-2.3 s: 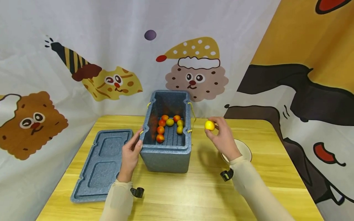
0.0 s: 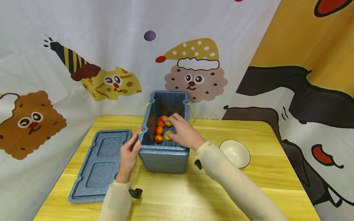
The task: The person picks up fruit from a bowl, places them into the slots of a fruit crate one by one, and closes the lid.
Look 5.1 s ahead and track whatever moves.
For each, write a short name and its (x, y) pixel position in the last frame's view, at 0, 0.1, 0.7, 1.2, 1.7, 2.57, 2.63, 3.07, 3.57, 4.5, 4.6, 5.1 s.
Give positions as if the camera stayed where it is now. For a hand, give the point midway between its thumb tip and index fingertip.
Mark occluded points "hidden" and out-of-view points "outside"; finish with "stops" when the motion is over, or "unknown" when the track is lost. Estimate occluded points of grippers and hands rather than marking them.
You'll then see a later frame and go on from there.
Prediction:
small yellow fruit: (169, 136) (166, 143) hidden hidden (180, 138) stops
blue-gray foam crate lid: (103, 163) (103, 163) (103, 163) (103, 163) (103, 163) (106, 163) (105, 162) (107, 163) (108, 164) (95, 135) (99, 131) (135, 117)
left hand: (140, 136) (140, 136) (140, 136) (138, 135) (95, 136) (84, 162) (85, 163) (87, 167) (85, 170) unknown
right hand: (165, 129) (166, 128) (166, 128) (164, 125) (121, 161) (127, 167) (126, 167) (127, 167) (126, 168) (122, 139) (126, 134) (163, 118)

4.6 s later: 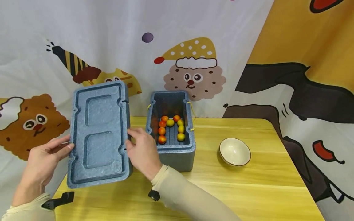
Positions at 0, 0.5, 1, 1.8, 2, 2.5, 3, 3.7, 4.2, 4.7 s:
blue-gray foam crate lid: (100, 131) (134, 117) (164, 113) (170, 96) (173, 82) (180, 93) (188, 109) (172, 111) (170, 114) (168, 115)
left hand: (73, 140) (106, 123) (139, 116) (143, 102) (141, 99) (143, 107) (142, 114) (145, 111) stops
right hand: (126, 134) (161, 118) (192, 114) (201, 104) (206, 97) (215, 98) (215, 97) (200, 106) (194, 110) (193, 111)

